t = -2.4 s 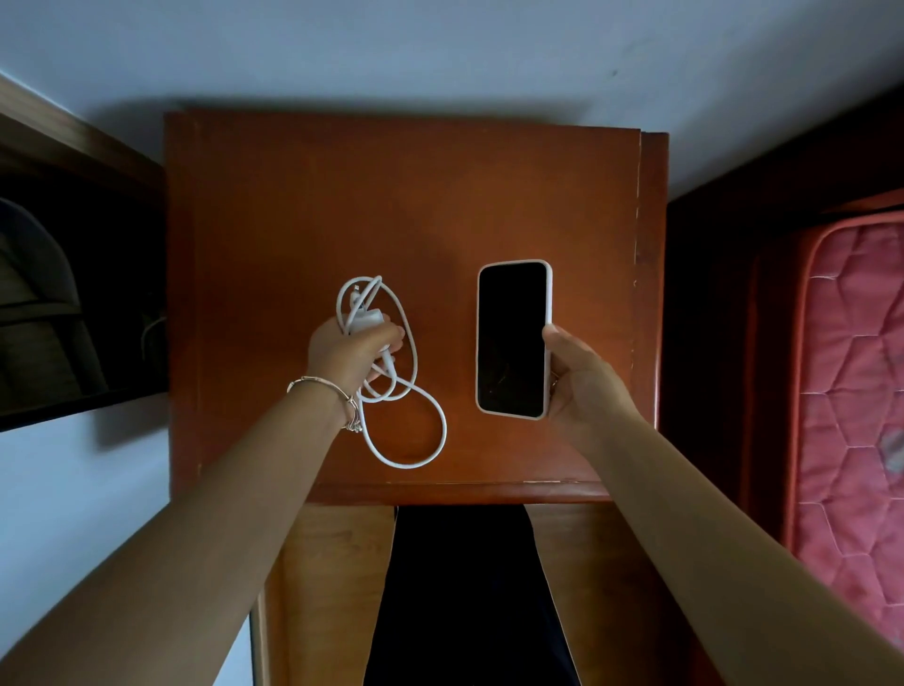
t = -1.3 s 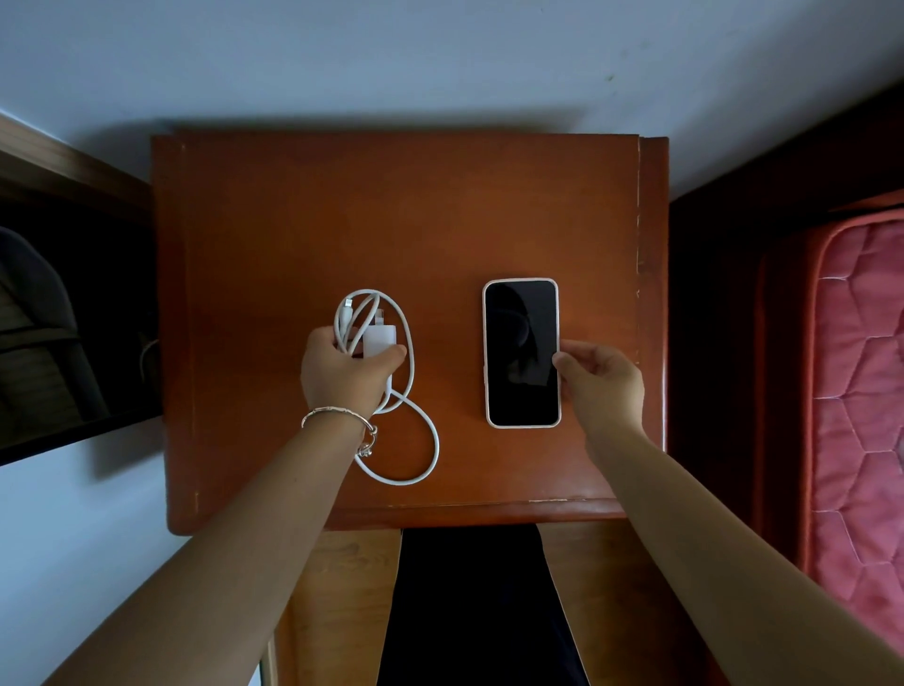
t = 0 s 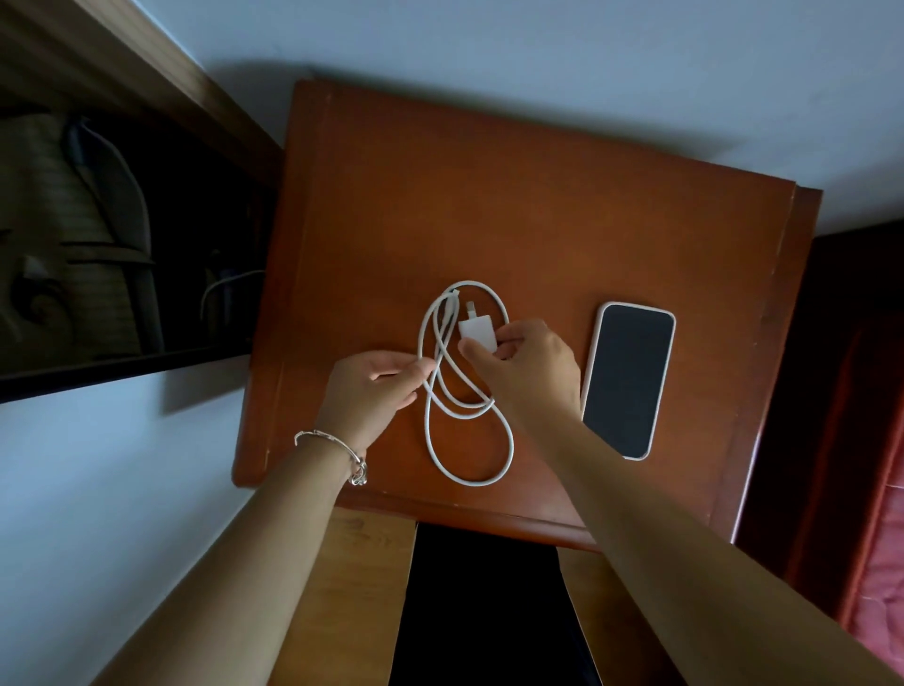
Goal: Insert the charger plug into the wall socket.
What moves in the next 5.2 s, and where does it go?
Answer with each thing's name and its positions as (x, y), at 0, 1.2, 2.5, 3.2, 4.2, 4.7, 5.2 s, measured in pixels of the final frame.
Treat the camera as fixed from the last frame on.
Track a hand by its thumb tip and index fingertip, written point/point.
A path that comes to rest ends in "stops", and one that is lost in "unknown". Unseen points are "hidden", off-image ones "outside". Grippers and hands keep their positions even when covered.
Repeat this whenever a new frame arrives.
white charger with cable: (466, 371) (522, 373) hidden hidden (124, 479) (5, 71) (2, 3)
left hand: (431, 361)/(435, 361) (469, 366)/(456, 359) unknown
right hand: (463, 333)/(498, 333) (614, 312)/(592, 323) unknown

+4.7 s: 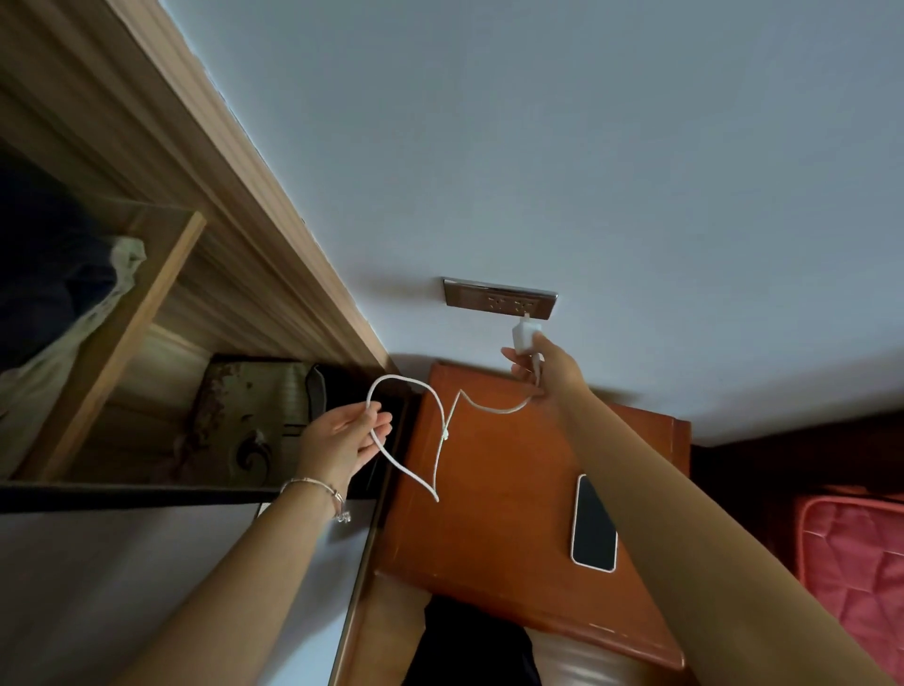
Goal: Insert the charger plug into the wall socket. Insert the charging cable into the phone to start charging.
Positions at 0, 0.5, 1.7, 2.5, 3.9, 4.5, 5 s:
white charger with cable: (446, 424) (449, 417) (441, 395) (425, 387) (417, 422) (441, 474) (457, 512)
left hand: (376, 408)/(381, 406) (386, 395)/(391, 391) (395, 382)/(400, 376) (374, 357)/(379, 352) (359, 410)/(372, 402) (396, 508)/(412, 507) (460, 559)/(473, 563)
right hand: (533, 338)/(519, 346) (523, 319)/(503, 335) (519, 328)/(513, 331) (513, 330)/(508, 329) (526, 407)/(512, 404) (511, 429)/(493, 419) (661, 491)/(649, 486)

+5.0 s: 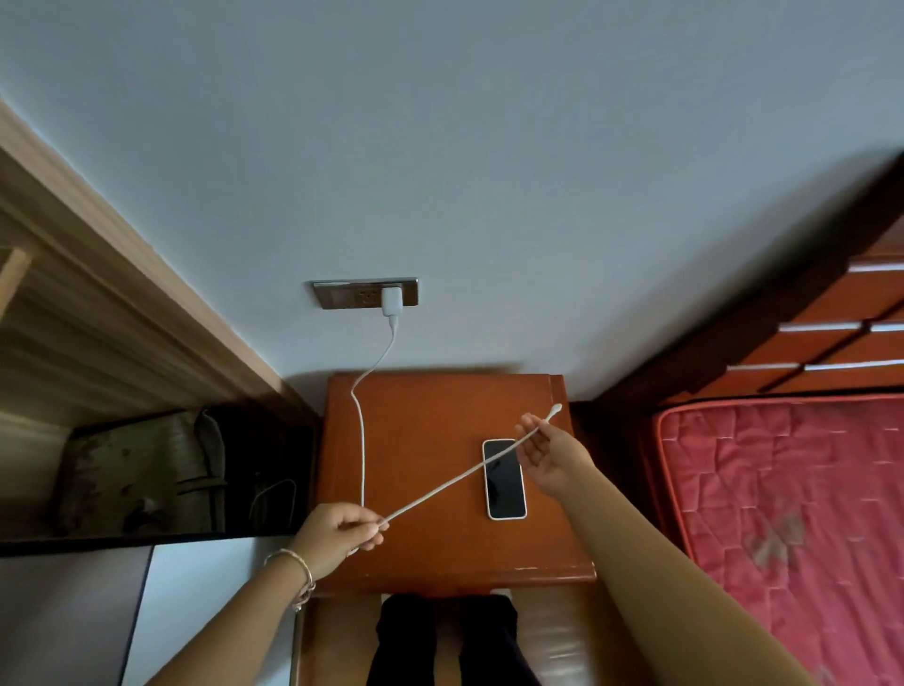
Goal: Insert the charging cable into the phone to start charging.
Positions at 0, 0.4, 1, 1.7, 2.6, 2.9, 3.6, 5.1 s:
smartphone in white case: (504, 480) (504, 480) (504, 480) (504, 480) (504, 477) (488, 462) (487, 449) (493, 472)
white charger with cable: (363, 488) (413, 510) (422, 524) (407, 526) (409, 518) (413, 509) (415, 511) (441, 529)
left hand: (374, 530)/(386, 529) (437, 545)/(448, 538) (478, 538)/(486, 533) (481, 494)/(483, 482) (491, 492)/(492, 481) (477, 480)/(477, 469) (480, 468)/(477, 458) (470, 473)/(481, 464)
right hand: (530, 420)/(520, 418) (585, 460)/(575, 447) (569, 488)/(561, 491) (538, 482)/(533, 482) (540, 474)/(532, 478) (538, 475)/(532, 483) (519, 498)/(512, 506) (552, 465)/(545, 471)

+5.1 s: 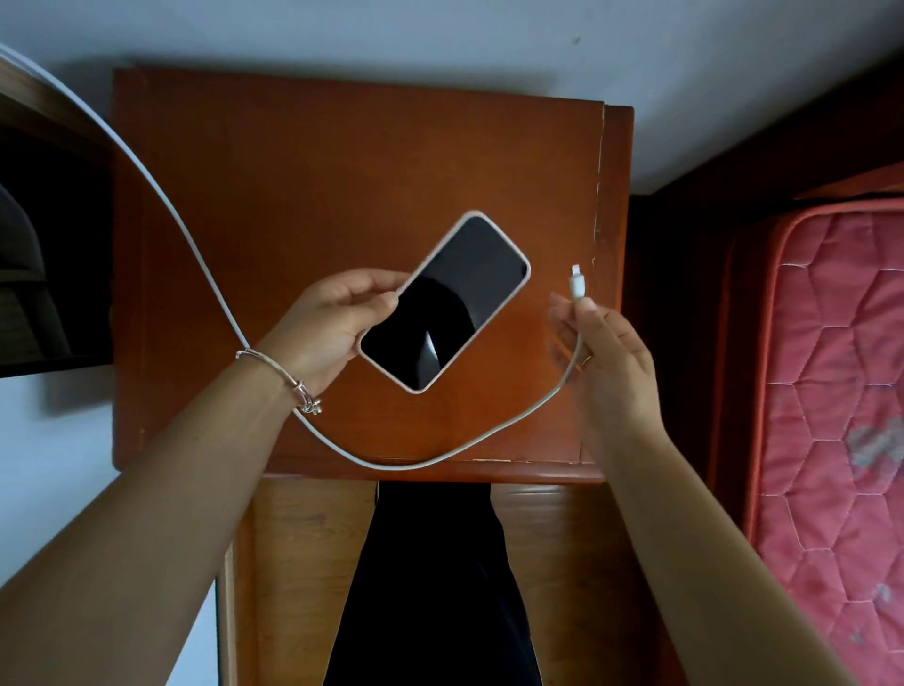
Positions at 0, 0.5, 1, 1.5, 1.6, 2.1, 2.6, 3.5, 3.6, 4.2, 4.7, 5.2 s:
smartphone in white case: (445, 301) (453, 374) (457, 318) (411, 293) (406, 290) (420, 290) (419, 290) (459, 362) (458, 361) (465, 320) (466, 314) (472, 283)
white charger with cable: (302, 419) (302, 428) (275, 411) (265, 391) (262, 383) (258, 377) (257, 374) (271, 407) (269, 406) (262, 404) (262, 398) (258, 379)
left hand: (395, 301)/(418, 284) (416, 332)/(443, 333) (434, 344)/(443, 343) (382, 306)/(391, 297) (374, 300)/(382, 289) (383, 295)/(394, 284) (385, 295)/(393, 280) (428, 360)/(440, 329) (430, 359)/(443, 326) (427, 331)/(427, 309) (423, 324)/(426, 304) (428, 283)/(431, 270)
right hand: (575, 300)/(556, 314) (530, 330)/(510, 348) (532, 324)/(515, 334) (528, 353)/(517, 370) (511, 361)/(498, 382) (491, 359)/(479, 378) (485, 369)/(476, 386) (521, 346)/(487, 321) (515, 352)/(486, 324) (517, 342)/(500, 300) (513, 333)/(496, 301) (507, 288)/(498, 273)

